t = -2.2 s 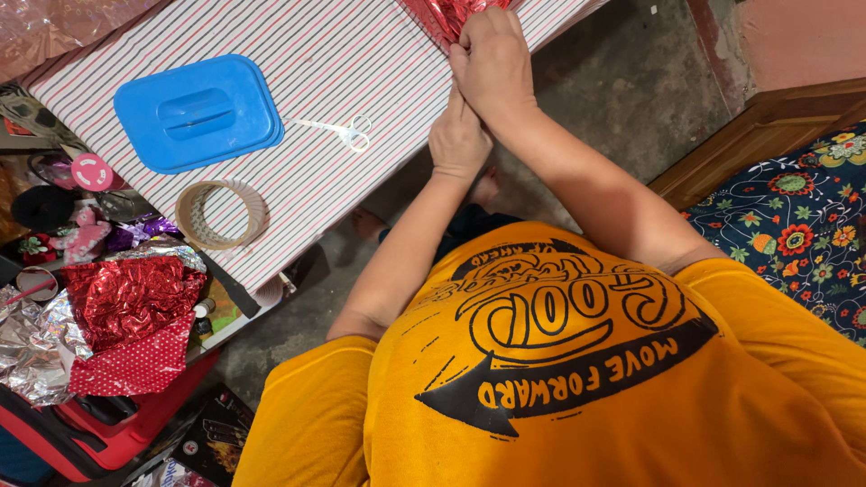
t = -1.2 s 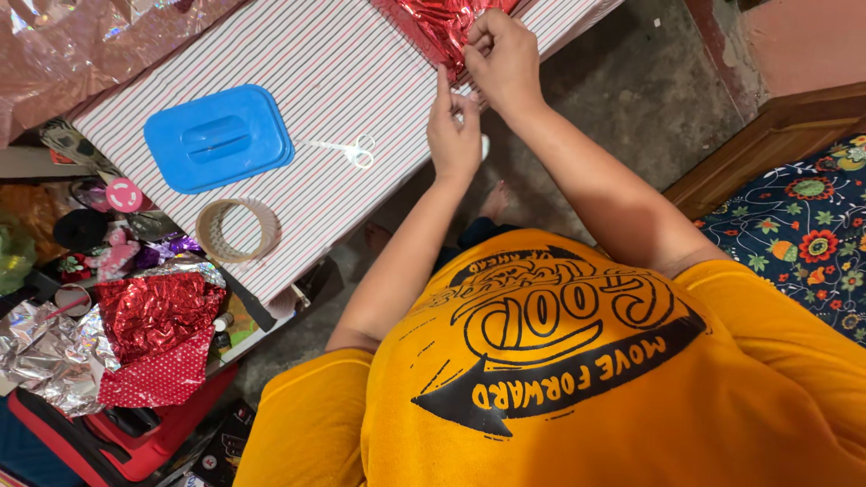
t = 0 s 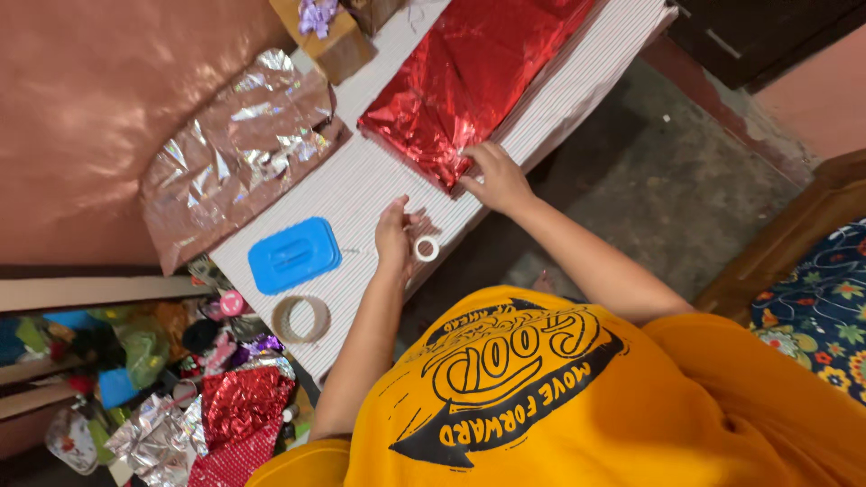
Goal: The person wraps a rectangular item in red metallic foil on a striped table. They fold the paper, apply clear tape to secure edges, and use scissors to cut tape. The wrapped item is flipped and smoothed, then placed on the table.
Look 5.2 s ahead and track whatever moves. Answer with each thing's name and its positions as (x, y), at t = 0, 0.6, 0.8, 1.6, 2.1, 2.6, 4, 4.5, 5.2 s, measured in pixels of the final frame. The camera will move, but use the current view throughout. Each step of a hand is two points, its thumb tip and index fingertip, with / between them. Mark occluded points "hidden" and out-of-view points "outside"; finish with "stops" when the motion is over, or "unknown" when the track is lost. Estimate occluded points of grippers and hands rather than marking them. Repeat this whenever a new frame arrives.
long box wrapped in red foil: (476, 70) (472, 53) (493, 65) (495, 50) (483, 51) outside (496, 70) (480, 80) (466, 63)
small white tape roll: (426, 249) (388, 216) (387, 199) (414, 197) (400, 214) (438, 170) (457, 212) (447, 216) (434, 206)
left hand: (397, 203)/(408, 200) (363, 166)/(370, 183) (370, 150)/(373, 171) (404, 158)/(402, 159) (389, 175)/(386, 174) (405, 120)/(403, 127) (415, 197)/(422, 194) (404, 206)/(410, 194) (395, 194)/(394, 178)
right hand: (465, 181)/(466, 154) (560, 83)/(550, 92) (568, 43)/(555, 69) outside outside outside (522, 131)/(505, 56) (518, 97)/(526, 16) (535, 122)/(530, 45)

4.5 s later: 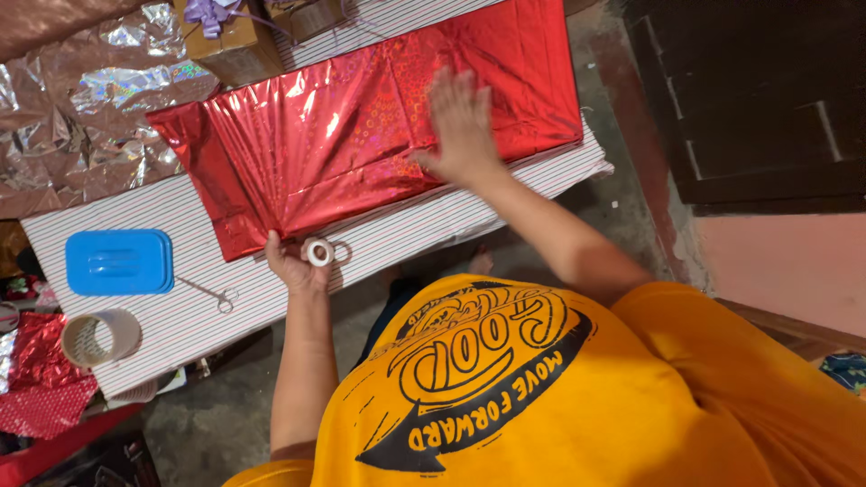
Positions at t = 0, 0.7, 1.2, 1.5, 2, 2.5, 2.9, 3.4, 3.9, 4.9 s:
long box wrapped in red foil: (379, 129) (364, 109) (370, 126) (388, 130) (367, 130) (375, 135) (371, 175) (369, 162) (408, 152) (368, 183)
small white tape roll: (319, 252) (304, 240) (315, 249) (320, 254) (295, 260) (288, 251) (273, 254) (254, 257) (235, 261) (323, 259)
left hand: (271, 232)/(286, 219) (258, 220)/(268, 199) (271, 232)/(279, 213) (269, 241)/(279, 228) (229, 251)/(237, 217) (211, 242)/(256, 214) (209, 230)/(250, 203) (213, 226)/(251, 199) (140, 271)/(169, 224) (300, 263)/(254, 253)
right hand: (412, 160)/(438, 80) (421, 192)/(431, 115) (517, 108)/(560, 59) (547, 77)/(531, 65) (550, 92)/(541, 65) (553, 91)/(548, 54) (547, 92)/(552, 43) (583, 76)/(534, 82) (601, 113)/(561, 98) (344, 273)/(316, 239)

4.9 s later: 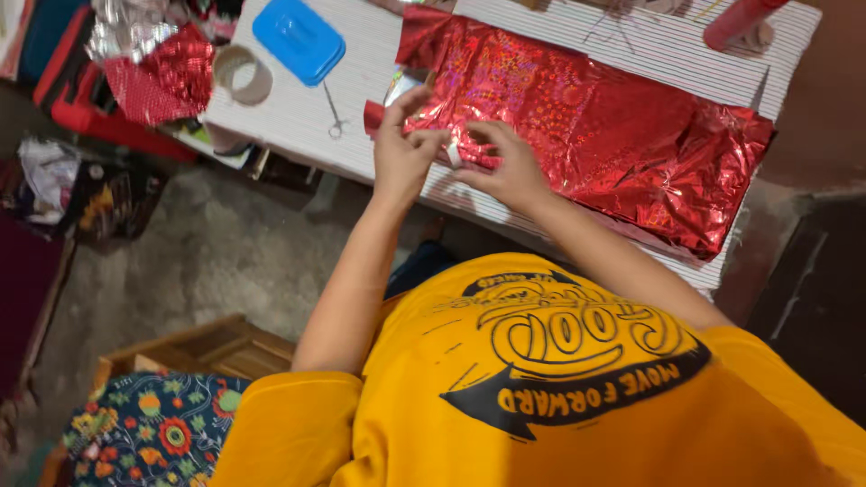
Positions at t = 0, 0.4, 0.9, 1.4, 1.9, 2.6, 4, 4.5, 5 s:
small white tape roll: (452, 150) (352, 128) (351, 74) (351, 78) (353, 65) stops
left hand: (444, 133)/(422, 90) (335, 116)/(298, 92) (346, 61)/(302, 35) (347, 73)/(315, 26) (315, 65)/(283, 20) (359, 37)/outside (391, 79)/(394, 55) (457, 205)/(474, 159) (426, 155)/(416, 111)
right hand: (461, 176)/(471, 130) (356, 146)/(363, 131) (352, 84)/(358, 72) (363, 88)/(368, 84) (368, 95)/(378, 70) (431, 158)/(467, 100) (493, 166)/(523, 114) (496, 190)/(511, 137) (542, 176)/(557, 135)

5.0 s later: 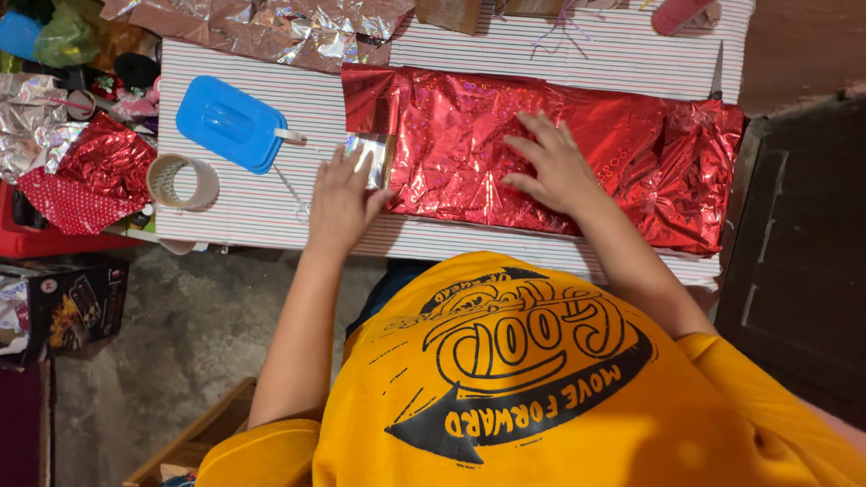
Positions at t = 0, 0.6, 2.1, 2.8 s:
left hand: (391, 193)/(369, 154) (490, 211)/(482, 140) (304, 206)/(254, 156) (392, 149)/(399, 98)
right hand: (505, 182)/(507, 139) (577, 169)/(635, 119) (378, 42)/(359, 21) (423, 108)/(408, 96)

